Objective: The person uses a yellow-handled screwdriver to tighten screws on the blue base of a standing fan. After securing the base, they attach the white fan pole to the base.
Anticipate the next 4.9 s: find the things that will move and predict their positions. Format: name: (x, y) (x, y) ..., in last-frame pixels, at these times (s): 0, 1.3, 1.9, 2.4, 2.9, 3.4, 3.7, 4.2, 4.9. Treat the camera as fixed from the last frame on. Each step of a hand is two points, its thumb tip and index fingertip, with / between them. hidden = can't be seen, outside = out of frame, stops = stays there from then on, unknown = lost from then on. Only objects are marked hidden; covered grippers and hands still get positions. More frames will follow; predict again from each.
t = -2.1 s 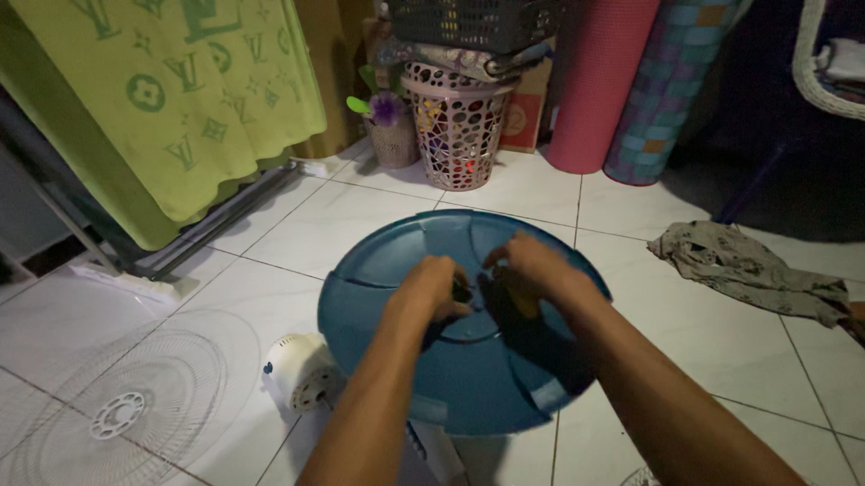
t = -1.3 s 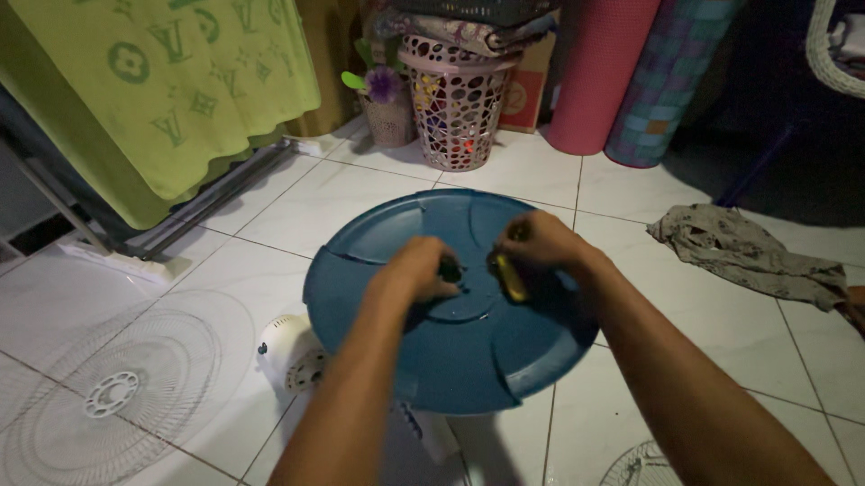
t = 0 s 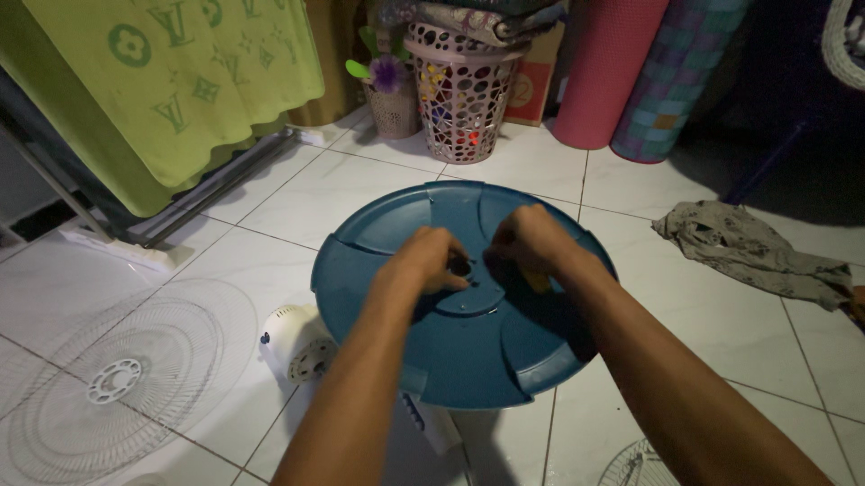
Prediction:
round blue fan base: (465, 293) (471, 292) (460, 285) (456, 284) (450, 280) (455, 283) stops
yellow-handled screwdriver: (532, 278) (532, 278) (541, 276) (525, 217) (494, 239) (480, 249) (477, 253) (477, 255) (474, 259)
left hand: (460, 289)/(465, 258) (467, 288)/(471, 258) (461, 283)/(466, 254) (465, 279)/(460, 258) (442, 272)/(464, 258) (447, 269)/(471, 262) stops
right hand: (497, 252)/(498, 245) (496, 257)/(503, 249) (517, 253)/(542, 246) (511, 224)/(520, 205) (482, 231)/(497, 224) (477, 235)/(496, 231) (476, 235)/(496, 234) (477, 244)/(491, 237) (485, 248)/(499, 244)

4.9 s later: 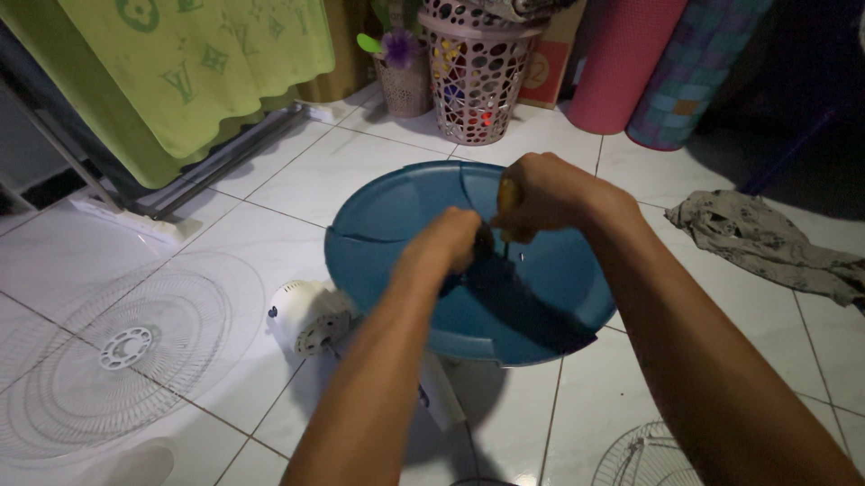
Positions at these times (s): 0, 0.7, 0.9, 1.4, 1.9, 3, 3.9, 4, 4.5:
yellow-handled screwdriver: (508, 216) (508, 230) (501, 232) (506, 232) (514, 240) (506, 238) (501, 245) (504, 247) (501, 237)
left hand: (461, 252)/(488, 243) (484, 248)/(488, 241) (481, 254)/(489, 245) (480, 243)/(482, 241) (487, 245)/(486, 242) (461, 253)/(464, 230) (458, 260)/(475, 243) (461, 257)/(469, 244) (460, 254)/(480, 243)
right hand: (500, 225)/(514, 222) (511, 236)/(502, 219) (503, 240)/(502, 229) (518, 246)/(499, 224) (504, 233)/(516, 221) (510, 248)/(505, 228) (502, 249)/(493, 227) (504, 251)/(498, 224) (509, 237)/(509, 230)

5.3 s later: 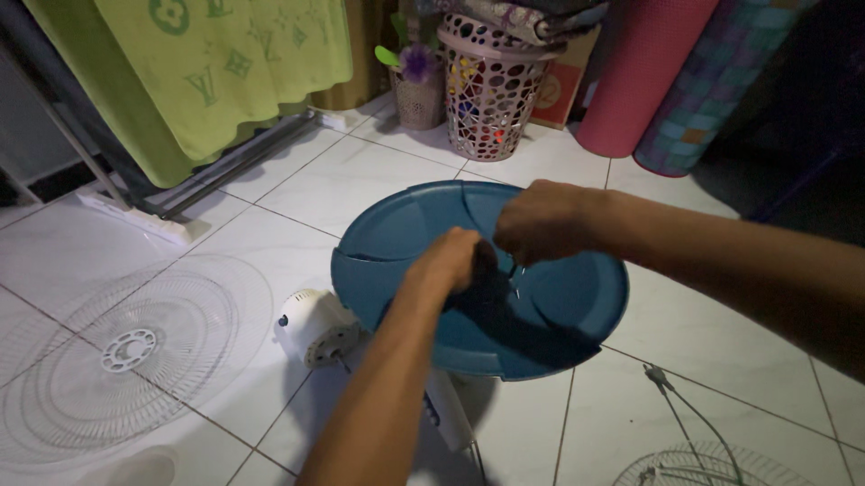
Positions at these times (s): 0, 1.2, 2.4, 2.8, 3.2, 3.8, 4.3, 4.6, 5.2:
round blue fan base: (480, 279) (493, 288) (470, 278) (481, 290) (488, 292) (482, 290) (483, 294) (487, 291) (490, 296)
yellow-handled screwdriver: (518, 261) (518, 269) (523, 254) (518, 264) (522, 265) (513, 269) (522, 275) stops
left hand: (473, 266)/(486, 257) (470, 273)/(481, 264) (463, 267)/(488, 256) (466, 277)/(498, 262) (465, 284)/(495, 268) (482, 268)/(480, 267) (469, 286)/(490, 270) (470, 271)/(477, 258) (483, 280)/(481, 267)
right hand: (529, 261)/(530, 251) (523, 264)/(515, 260) (527, 265)/(528, 245) (516, 261)/(517, 239) (506, 264)/(525, 252) (519, 274)/(508, 256) (532, 269)/(530, 263) (523, 263)/(518, 254) (529, 289)/(515, 266)

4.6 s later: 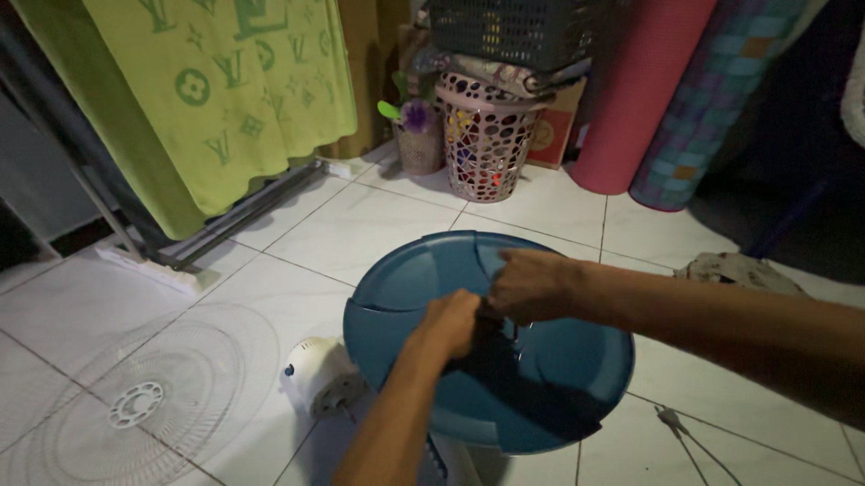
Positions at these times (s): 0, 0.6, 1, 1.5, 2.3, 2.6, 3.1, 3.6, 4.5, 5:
left hand: (470, 322)/(477, 309) (483, 331)/(481, 318) (481, 328)/(480, 323) (487, 326)/(484, 319) (471, 337)/(489, 317) (475, 332)/(492, 319) (479, 327)/(477, 326) (469, 332)/(478, 325) (478, 324)/(478, 322) (464, 320)/(465, 303)
right hand: (520, 315)/(514, 306) (528, 339)/(513, 317) (519, 324)/(512, 313) (511, 333)/(515, 326) (520, 337)/(522, 309) (514, 332)/(530, 323) (509, 325)/(493, 319) (515, 345)/(495, 329) (516, 336)/(510, 322) (522, 322)/(526, 299)

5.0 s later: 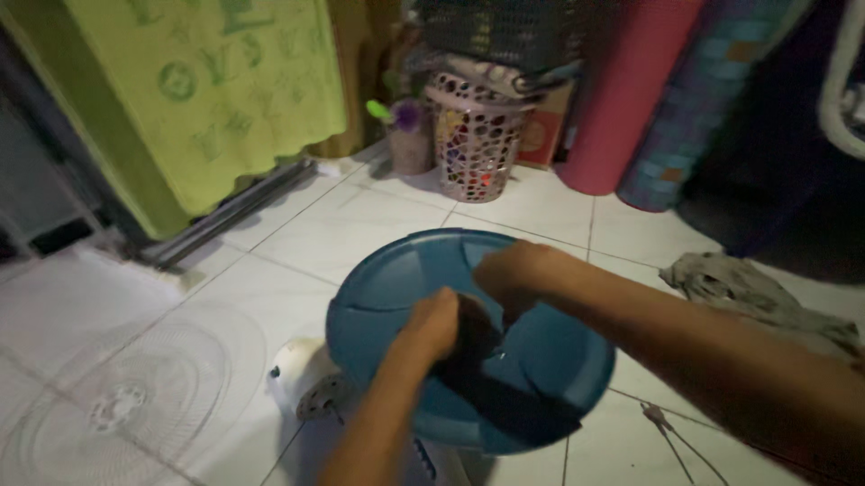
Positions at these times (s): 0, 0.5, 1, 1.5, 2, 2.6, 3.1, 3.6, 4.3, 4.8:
round blue fan base: (470, 340) (462, 335) (457, 338) (457, 338) (464, 339) (452, 332) (466, 339) (466, 340) (464, 343) (461, 336)
yellow-handled screwdriver: (507, 321) (525, 305) (473, 374) stops
left hand: (451, 317)/(453, 300) (457, 327)/(476, 316) (470, 334)/(473, 324) (463, 336)/(469, 328) (471, 343)/(481, 295) (447, 326)/(477, 303) (476, 338)/(487, 328) (470, 333)/(480, 319) (469, 338)/(476, 322) (462, 328)/(464, 316)
right hand: (509, 320)/(513, 296) (517, 301)/(524, 296) (525, 305)/(524, 295) (519, 309)/(512, 306) (521, 334)/(525, 323) (524, 314)/(522, 301) (502, 338)/(491, 331) (491, 350)/(488, 348) (495, 346)/(497, 340) (478, 351)/(484, 333)

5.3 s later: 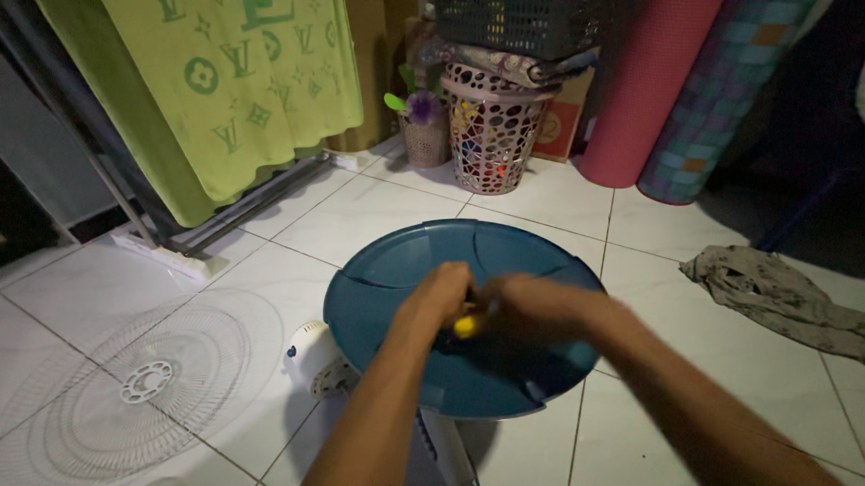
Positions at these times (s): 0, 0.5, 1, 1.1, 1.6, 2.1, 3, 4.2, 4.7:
round blue fan base: (465, 319) (468, 321) (470, 322) (470, 322) (482, 327) (472, 326) (489, 329) (480, 325) (469, 323)
yellow-handled screwdriver: (472, 324) (520, 256) (515, 262) (514, 262) (513, 283) (484, 285) (485, 296) (479, 290) (477, 287)
left hand: (465, 308)/(471, 300) (478, 317)/(480, 301) (480, 317)/(484, 304) (479, 318)/(483, 304) (471, 313)/(479, 292) (456, 313)/(469, 295) (485, 319)/(487, 311) (465, 313)/(480, 298) (454, 316)/(462, 297)
right hand: (487, 329)/(481, 318) (520, 256)/(523, 240) (511, 267)/(516, 250) (512, 268)/(514, 249) (523, 292)/(517, 285) (515, 310)/(506, 286) (519, 310)/(500, 293) (525, 309)/(527, 292) (516, 308)/(524, 289)

